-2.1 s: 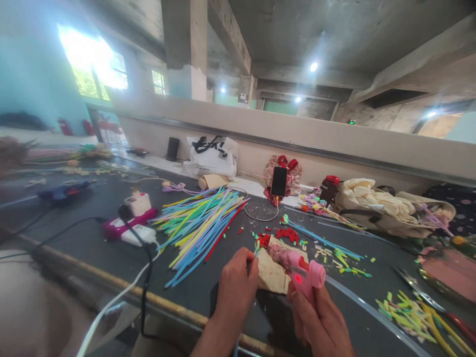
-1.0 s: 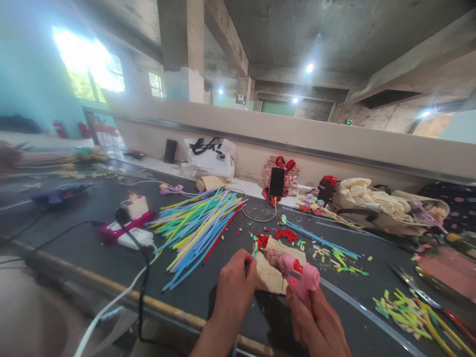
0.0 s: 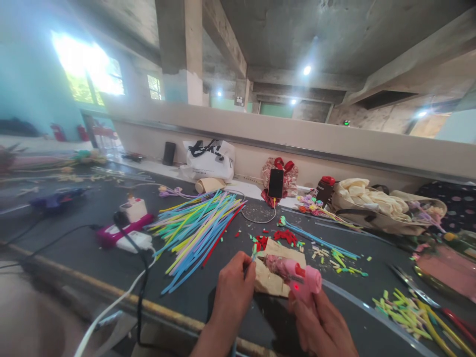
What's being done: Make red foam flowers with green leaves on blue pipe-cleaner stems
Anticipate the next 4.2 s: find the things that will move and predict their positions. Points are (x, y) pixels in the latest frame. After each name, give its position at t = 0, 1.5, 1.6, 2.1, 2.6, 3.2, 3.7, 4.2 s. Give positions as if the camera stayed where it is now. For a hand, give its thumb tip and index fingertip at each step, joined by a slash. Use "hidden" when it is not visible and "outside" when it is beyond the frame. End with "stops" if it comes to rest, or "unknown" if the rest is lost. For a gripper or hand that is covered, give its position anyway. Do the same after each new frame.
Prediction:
red and green flower on blue pipe-cleaner stem: (253, 258) (289, 284) (289, 286) (284, 281) (284, 275) (290, 279) (298, 292) (296, 293)
left hand: (250, 265)/(254, 272) (296, 296)/(281, 306) (295, 297)/(281, 307) (289, 291)/(277, 302) (288, 282)/(283, 303) (291, 287)/(283, 303) (289, 301)/(288, 319) (287, 304)/(286, 321)

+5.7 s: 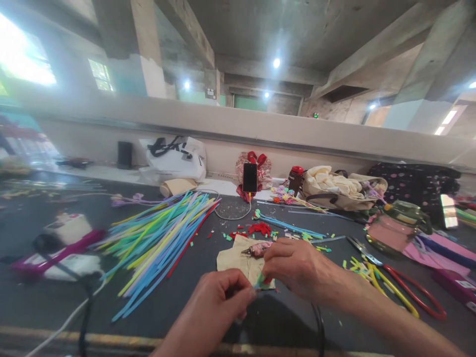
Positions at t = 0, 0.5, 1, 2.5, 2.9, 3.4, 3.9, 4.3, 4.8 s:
red and green flower on blue pipe-cleaner stem: (258, 285) (249, 265) (252, 267) (255, 281) (256, 283) (250, 274) (253, 267) (256, 265) (234, 242)
left hand: (251, 292)/(250, 311) (241, 276)/(243, 287) (241, 280)/(246, 287) (247, 288)/(247, 303) (246, 289)/(248, 306) (245, 282)/(244, 295) (243, 276)/(247, 279) (244, 277)/(249, 276) (238, 254)/(238, 258)
right hand: (272, 273)/(268, 288) (272, 267)/(264, 249) (261, 273)/(255, 255) (269, 278)/(265, 284) (269, 283)/(265, 292) (275, 277)/(260, 273) (261, 291)/(251, 248) (263, 293)/(252, 248) (251, 287)/(241, 275)

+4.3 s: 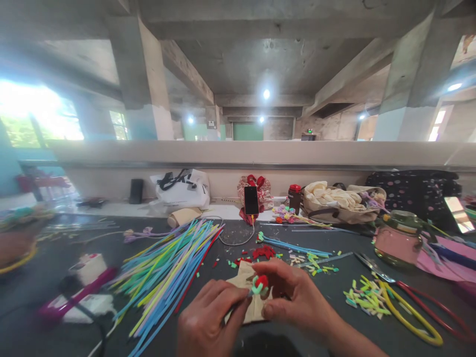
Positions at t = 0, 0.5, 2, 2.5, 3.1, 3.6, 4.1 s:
red and green flower on blue pipe-cleaner stem: (256, 290) (234, 268) (233, 285) (230, 285) (233, 282) stops
left hand: (246, 303)/(250, 301) (238, 279)/(239, 284) (238, 297)/(235, 309) (238, 291)/(231, 304) (242, 287)/(234, 297) (244, 293)/(234, 296) (246, 293)/(236, 298)
right hand: (261, 315)/(252, 273) (251, 311)/(244, 301) (254, 291)/(252, 296) (310, 276)/(307, 281) (353, 273)/(350, 279) (392, 286)/(391, 294) (368, 289)/(362, 296)

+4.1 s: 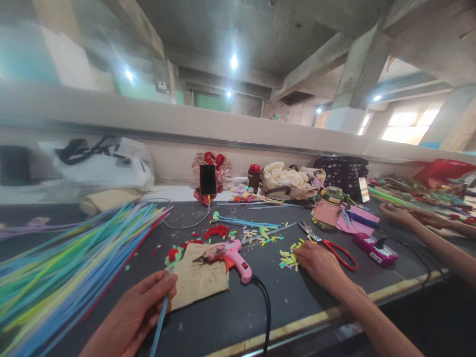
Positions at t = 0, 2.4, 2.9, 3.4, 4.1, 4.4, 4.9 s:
red and green flower on blue pipe-cleaner stem: (170, 272) hidden (154, 273) (150, 276) (137, 277) (141, 276) (143, 276)
right hand: (303, 251)/(298, 257) (286, 235)/(281, 237) (262, 221)/(260, 217) (245, 229)/(245, 227) (196, 236)/(195, 232) (192, 247)/(193, 245) (189, 247)/(189, 243)

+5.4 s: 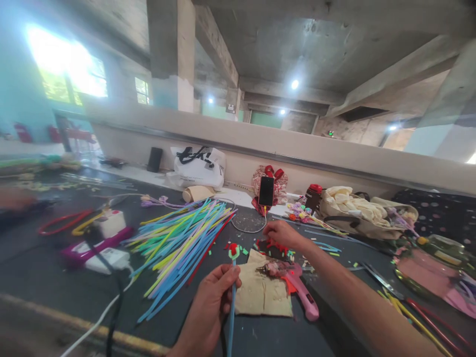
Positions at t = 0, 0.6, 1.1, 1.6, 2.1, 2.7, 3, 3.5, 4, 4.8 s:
pink hot glue gun: (292, 278) (292, 278) (292, 278) (292, 278) (292, 278) (292, 278) (292, 278) (292, 278) (292, 278) (305, 266)
red and green flower on blue pipe-cleaner stem: (234, 266) (234, 266) (234, 265) (235, 266) (237, 268) (239, 271) (236, 270) (243, 275) (240, 271) (248, 277)
tan paper mat: (263, 288) (263, 288) (263, 288) (263, 288) (263, 288) (263, 288) (263, 288) (263, 288) (263, 288) (265, 278)
left hand: (240, 268)/(236, 282) (240, 268)/(237, 283) (240, 268)/(237, 285) (240, 270)/(238, 285) (243, 270)/(239, 283) (243, 273)/(240, 285) (242, 271)/(238, 281) (249, 282)/(244, 289) (247, 275)/(241, 282) (253, 284)/(251, 297)
right hand: (264, 237)/(263, 235) (261, 251)/(261, 248) (264, 242)/(263, 240) (267, 243)/(263, 244) (253, 279)/(252, 281) (250, 275)/(246, 279) (248, 270)/(247, 272) (250, 276)/(254, 281) (304, 263)/(301, 273) (312, 277)/(314, 286)

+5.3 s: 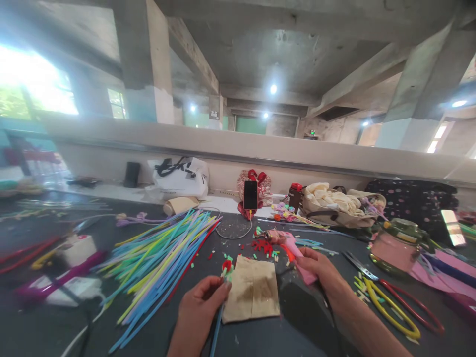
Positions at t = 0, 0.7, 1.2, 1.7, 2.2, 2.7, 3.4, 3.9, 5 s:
pink hot glue gun: (290, 247) (250, 280) (245, 282) (240, 285) (241, 285) (242, 285) (237, 293) (234, 293) hidden
left hand: (233, 285)/(229, 294) (223, 280)/(219, 291) (224, 279)/(220, 290) (224, 279)/(220, 290) stops
right hand: (295, 260)/(292, 263) (265, 296)/(259, 294) unknown

